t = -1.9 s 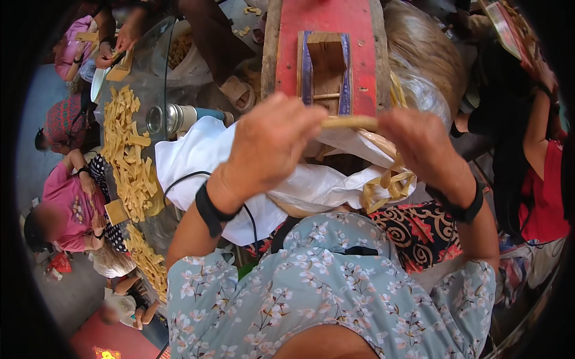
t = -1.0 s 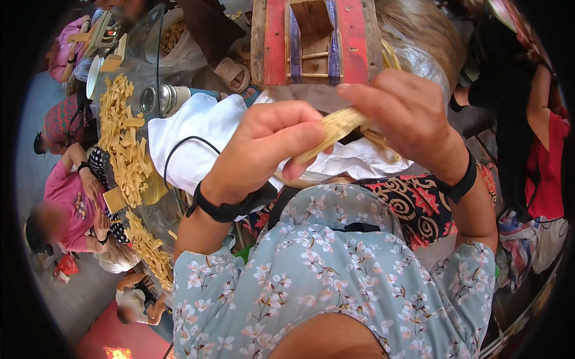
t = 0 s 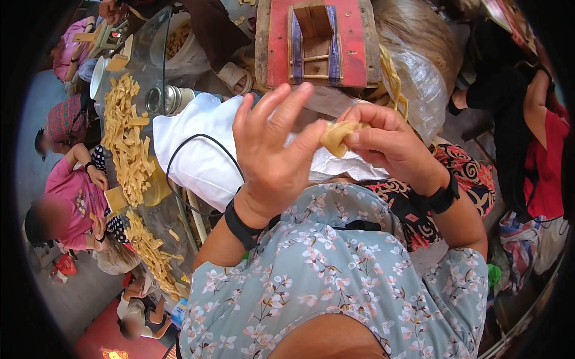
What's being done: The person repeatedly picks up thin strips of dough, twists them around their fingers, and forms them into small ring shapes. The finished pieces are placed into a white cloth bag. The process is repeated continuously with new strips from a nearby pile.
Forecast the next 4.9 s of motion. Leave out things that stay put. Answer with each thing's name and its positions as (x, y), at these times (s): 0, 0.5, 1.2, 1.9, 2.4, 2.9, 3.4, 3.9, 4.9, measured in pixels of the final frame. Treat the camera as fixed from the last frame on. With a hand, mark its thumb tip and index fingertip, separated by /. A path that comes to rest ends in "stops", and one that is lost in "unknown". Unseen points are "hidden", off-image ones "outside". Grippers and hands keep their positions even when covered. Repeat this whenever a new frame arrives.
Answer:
long yellow dough strip: (340, 136) (338, 137) (341, 147) (340, 45) (342, 128) (348, 141) (354, 135) (344, 135) (346, 157)
left hand: (314, 140)/(316, 129) (333, 146)/(328, 141) (327, 157)/(328, 143) (293, 50)/(293, 47) (330, 133)/(336, 153) (332, 172)/(334, 163) (338, 152)/(337, 144) (338, 157)/(335, 142) (324, 160)/(328, 150)
right hand: (350, 134)/(343, 131) (340, 134)/(323, 106) (352, 155)/(353, 147) (359, 47)/(360, 46) (355, 120)/(347, 106) (354, 159)/(348, 172) (361, 132)/(357, 138) (352, 137)/(344, 118) (365, 166)/(366, 156)

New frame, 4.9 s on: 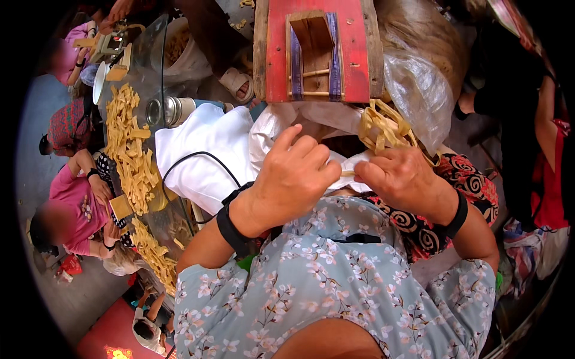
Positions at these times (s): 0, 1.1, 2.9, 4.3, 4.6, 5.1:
long yellow dough strip: (348, 173) (345, 186) (342, 153) (324, 53) (363, 56) (350, 184)
left hand: (325, 176)/(329, 167) (336, 194)/(338, 207) (334, 163)/(328, 156) (296, 63)/(293, 61) (293, 86)/(291, 76) (339, 198)/(336, 210)
right hand: (366, 182)/(368, 173) (357, 181)/(353, 166) (343, 163)/(327, 131) (349, 60)/(354, 59) (374, 65)/(376, 64) (354, 173)/(350, 162)

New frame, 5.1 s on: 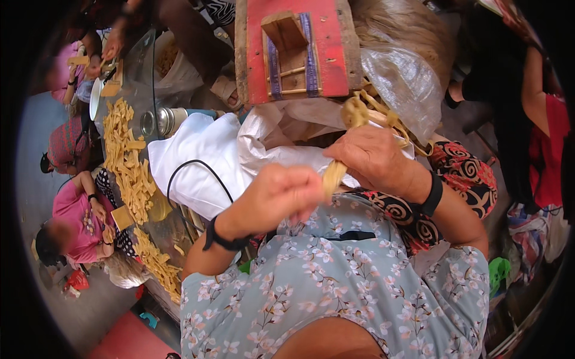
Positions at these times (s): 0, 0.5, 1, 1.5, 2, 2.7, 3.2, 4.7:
long yellow dough strip: (333, 177) (289, 312) (316, 204) (272, 177) (332, 161) (327, 143) (309, 148) (315, 98)
left hand: (321, 191)/(320, 204) outside (236, 305)/(268, 299) (268, 234)/(288, 228) (324, 189)/(321, 182) (319, 168)/(314, 154) (278, 142)/(280, 140) (282, 111)/(282, 93)
right hand: (337, 166)/(332, 155) (367, 231)/(381, 215) (426, 143)/(421, 118) (339, 183)/(324, 170) (333, 162)/(335, 176) (327, 148)/(320, 124) (339, 156)/(331, 137) (344, 101)/(332, 87)

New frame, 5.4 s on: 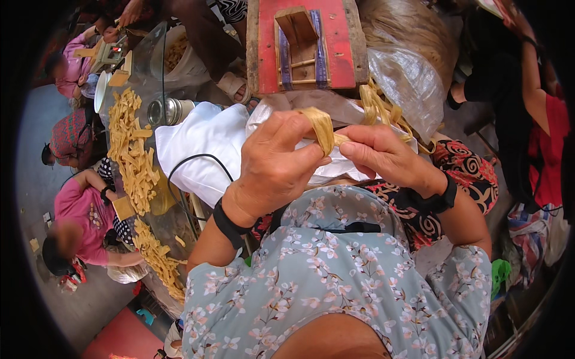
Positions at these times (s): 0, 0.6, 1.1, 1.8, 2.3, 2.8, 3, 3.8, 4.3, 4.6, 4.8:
long yellow dough strip: (323, 128) (323, 137) (320, 133) (334, 156) (313, 63) (334, 93) (348, 116) (302, 137) (442, 131) (325, 167) (285, 136)
left hand: (317, 156)/(325, 145) (311, 130)/(304, 131) (318, 145)/(311, 137) (309, 160)/(317, 139) (287, 74)/(287, 68) (292, 89)/(299, 73) (337, 127)/(343, 143) (225, 194)/(240, 206) (227, 334)/(270, 324) (283, 190)/(310, 191) (284, 188)/(300, 183)
right hand: (341, 149)/(329, 157) (341, 127)/(336, 130) (324, 139)/(310, 111) (353, 160)/(352, 157) (342, 67)/(346, 64) (360, 85)/(349, 76) (357, 120)/(338, 109) (365, 126)/(365, 123) unknown

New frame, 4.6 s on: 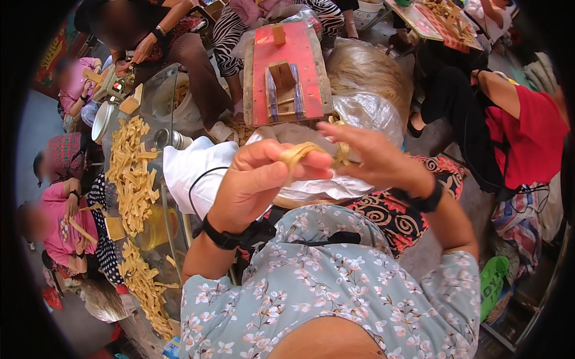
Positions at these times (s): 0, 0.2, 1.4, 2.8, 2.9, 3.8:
long yellow dough strip: (301, 153) (273, 148) (306, 148) (295, 166) (294, 166) (302, 121)
left hand: (274, 166)/(292, 175) (274, 173)/(284, 173) (294, 159)/(291, 149) (288, 170)/(287, 155) (286, 170)/(284, 156) (277, 127)/(279, 119)
right hand: (336, 164)/(320, 126) (316, 170)/(309, 168) (314, 149)/(310, 139) (323, 187)/(316, 178) (323, 188)/(316, 179) (324, 122)/(329, 120)

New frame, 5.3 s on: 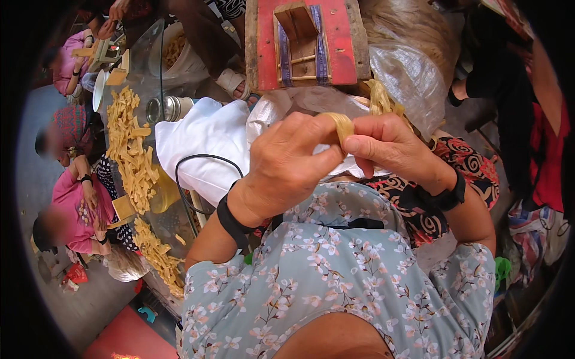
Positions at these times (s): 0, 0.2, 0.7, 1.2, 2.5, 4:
long yellow dough strip: (341, 127) (342, 124) (334, 128) (332, 140) (308, 40) (339, 121)
left hand: (330, 156)/(337, 146) (329, 153)/(336, 143) (311, 145)/(314, 136) (320, 140)/(318, 139) (284, 49)/(285, 47) (323, 143)/(330, 132)
right hand: (344, 139)/(340, 156) (347, 126)/(350, 140) (341, 128)/(333, 117) (333, 137)/(318, 107) (331, 38)/(342, 41) (347, 115)/(344, 129)

